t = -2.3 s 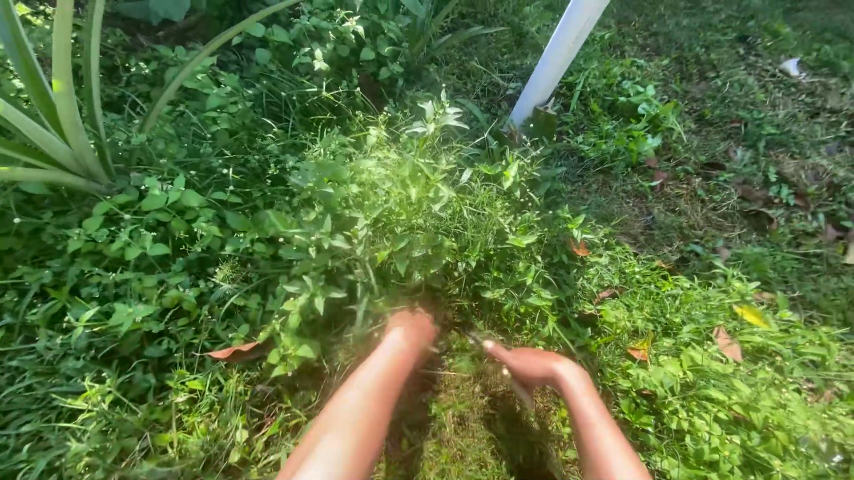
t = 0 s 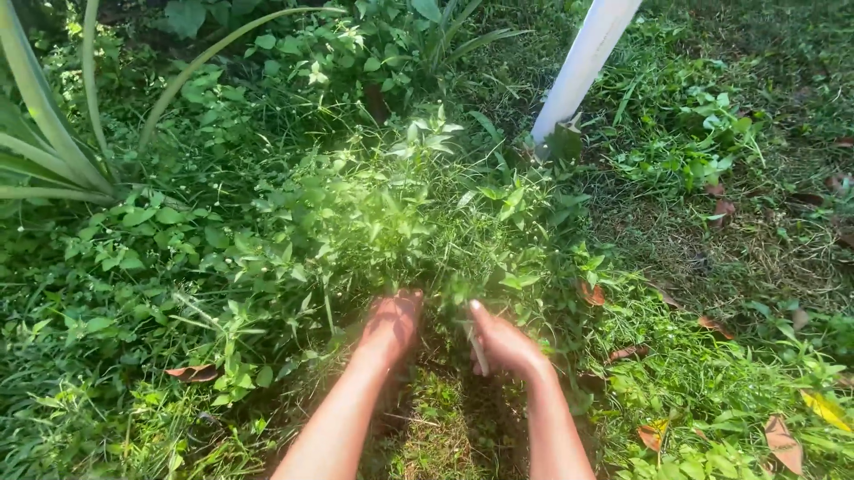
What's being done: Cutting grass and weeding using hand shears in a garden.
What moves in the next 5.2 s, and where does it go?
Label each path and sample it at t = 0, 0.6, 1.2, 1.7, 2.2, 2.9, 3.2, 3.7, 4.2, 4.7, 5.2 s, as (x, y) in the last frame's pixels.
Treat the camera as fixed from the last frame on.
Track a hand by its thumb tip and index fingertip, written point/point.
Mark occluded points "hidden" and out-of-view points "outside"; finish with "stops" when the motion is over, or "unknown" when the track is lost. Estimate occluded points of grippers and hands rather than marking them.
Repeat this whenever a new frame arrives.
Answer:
white-handled hand shears: (474, 339) (481, 347) (454, 351) (461, 340) (459, 324) (477, 350) (479, 327) (444, 363) (445, 356) (443, 325) (434, 331)
left hand: (412, 294)/(409, 302) (400, 299)/(396, 279) (411, 307)/(410, 302) (388, 311)/(395, 295) (380, 306)/(388, 292) (351, 335)/(357, 328) (368, 316)/(380, 289) (380, 327)/(392, 301) (387, 324)/(394, 308) (389, 329)/(392, 303) (385, 331)/(380, 323)
right hand: (473, 305)/(471, 342) (491, 316)/(478, 357) (464, 314)/(453, 358) (462, 307)/(461, 353) (456, 297)/(460, 322) (478, 322)/(483, 368) (491, 303)/(481, 349) (456, 328)/(446, 372) (447, 324)/(439, 359) (450, 305)/(452, 342) (437, 309)/(435, 342)

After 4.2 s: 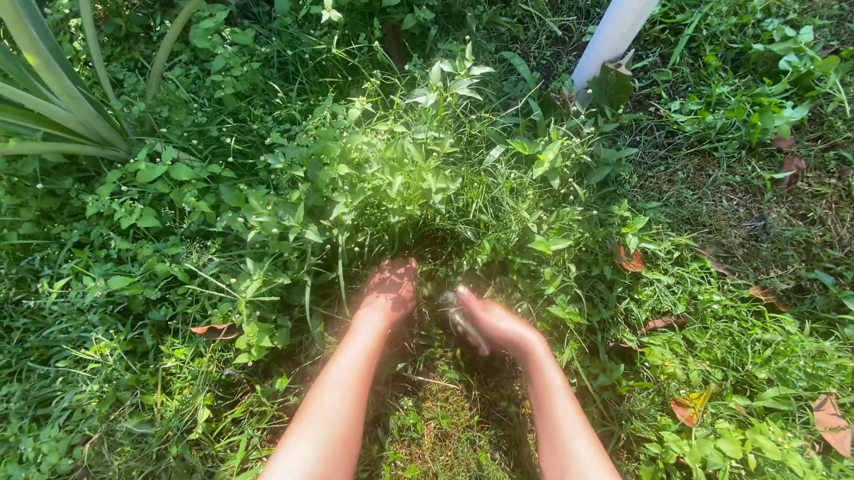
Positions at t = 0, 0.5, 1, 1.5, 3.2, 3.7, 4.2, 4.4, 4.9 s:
white-handled hand shears: (460, 317) (460, 286) (450, 292) (480, 300) (471, 313) (458, 296) (441, 303) (453, 296) (485, 347)
left hand: (403, 283)/(411, 267) (405, 287)/(409, 262) (401, 289)/(396, 281) (425, 273)/(411, 248) (389, 283)/(388, 273) (389, 297)/(387, 277) (399, 282)/(406, 290) (368, 298)/(389, 273) (424, 294)/(407, 272)
right hand: (463, 286)/(455, 320) (467, 266)/(469, 304) (454, 270)/(451, 303) (489, 273)/(485, 321) (474, 277)/(476, 326) (457, 281)/(461, 313) (458, 274)/(443, 312) (457, 277)/(452, 319) (480, 315)/(487, 364)

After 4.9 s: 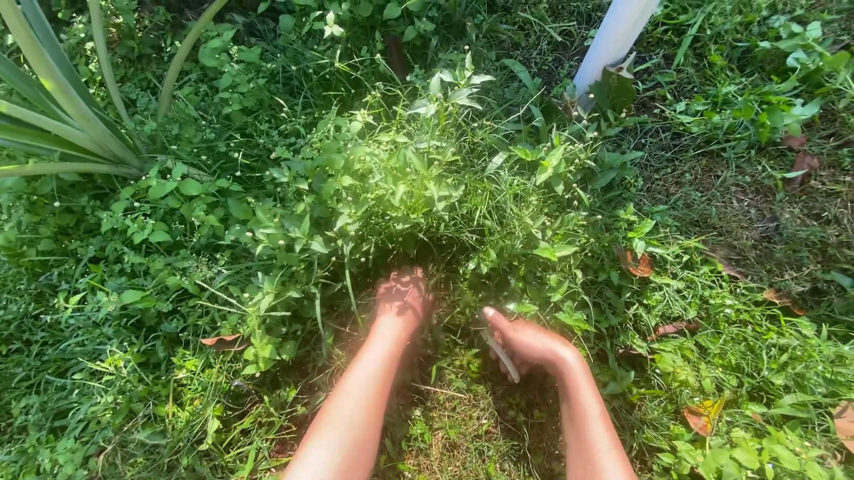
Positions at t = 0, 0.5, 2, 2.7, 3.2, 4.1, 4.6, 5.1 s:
white-handled hand shears: (494, 341) (459, 321) (472, 321) (446, 330) (435, 326) (436, 345) (456, 299) (462, 306)
left hand: (433, 290)/(416, 268) (408, 283)/(407, 270) (422, 294)/(400, 269) (389, 299)/(392, 301) (383, 296)/(387, 293) (313, 296)/(309, 292) (434, 299)/(412, 260) (391, 253)/(384, 256)
right hand: (489, 309)/(496, 359) (467, 286)/(457, 327) (480, 293)/(473, 336) (449, 303)/(447, 341) (435, 306)/(434, 327) (431, 328)/(444, 367) (479, 283)/(444, 327) (468, 343)/(465, 338)

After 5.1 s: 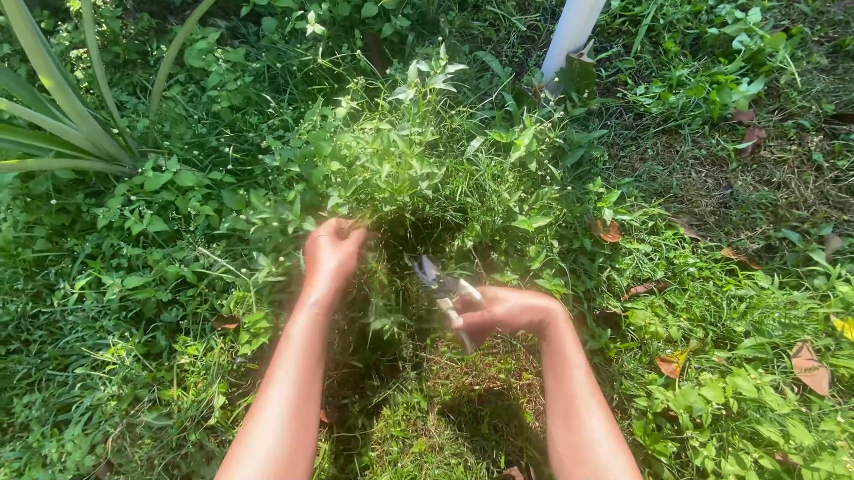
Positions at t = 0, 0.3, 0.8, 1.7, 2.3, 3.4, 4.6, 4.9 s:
white-handled hand shears: (443, 289) (479, 264) (452, 277) (433, 300) (440, 309) (429, 307) (484, 278) (452, 284)
left hand: (372, 244)/(366, 248) (394, 283)/(401, 250) (310, 316)/(288, 302) (407, 272)/(410, 271) (386, 291)/(392, 288) (384, 288)/(382, 288) (402, 289)/(415, 270) (293, 322)/(293, 324)
right hand: (450, 322)/(448, 320) (468, 296)/(470, 289) (445, 312)/(443, 282) (435, 272)/(436, 302) (435, 280)/(445, 317) (436, 278)/(434, 322) (499, 258)/(481, 296) (462, 261)/(448, 298)

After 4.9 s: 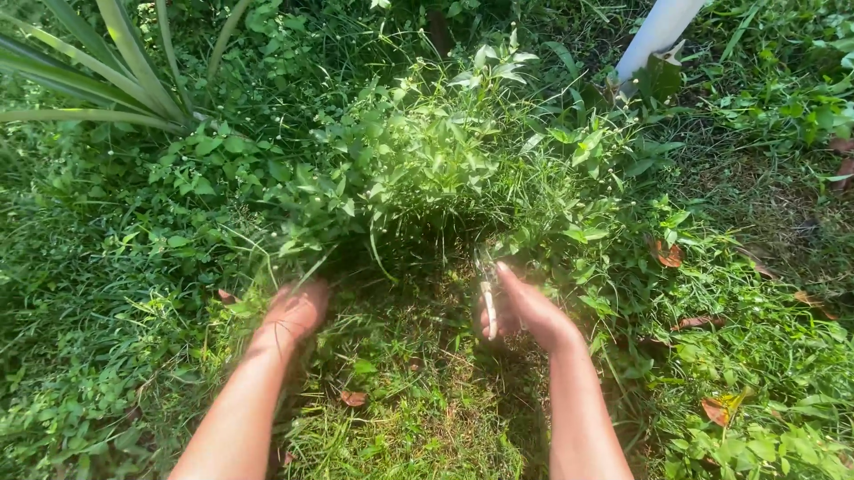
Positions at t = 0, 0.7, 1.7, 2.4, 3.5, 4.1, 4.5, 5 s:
white-handled hand shears: (487, 287) (466, 277) (469, 288) (522, 265) (496, 282) (437, 307) (437, 311) (426, 294)
left hand: (319, 297)/(319, 298) (347, 307)/(314, 308) (448, 254)/(453, 256) (489, 338)/(488, 340) (415, 297)/(426, 269) (397, 278)/(399, 270) (388, 279)/(392, 292) (384, 282)/(388, 282)
right hand: (502, 264)/(481, 300) (485, 256)/(460, 293) (491, 271)/(459, 301) (540, 254)/(506, 271) (515, 270)/(486, 298) (445, 274)/(439, 321) (439, 290)/(437, 318) (427, 280)/(421, 310)

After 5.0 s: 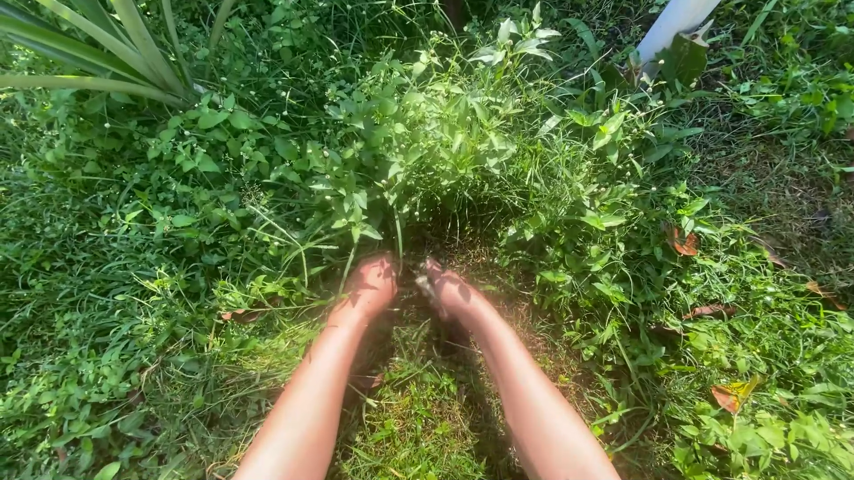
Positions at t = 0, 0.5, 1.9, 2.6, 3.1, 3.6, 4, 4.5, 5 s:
white-handled hand shears: (427, 284) (455, 291) (505, 270) (432, 272) (434, 264) (425, 252) (438, 274) (411, 259) (411, 280)
left hand: (383, 272)/(388, 272) (331, 277)/(322, 279) (451, 293)/(448, 290) (397, 244)/(403, 241) (390, 247)/(391, 240) (391, 261)/(390, 248) (391, 269)/(374, 257) (378, 261)/(379, 267) (370, 264)/(369, 270)
right hand: (428, 270)/(421, 301) (470, 269)/(451, 307) (523, 254)/(495, 282) (438, 239)/(438, 289) (435, 240)/(444, 286) (447, 242)/(424, 246) (446, 246)/(445, 294) (416, 247)/(415, 285) (414, 256)/(415, 289)

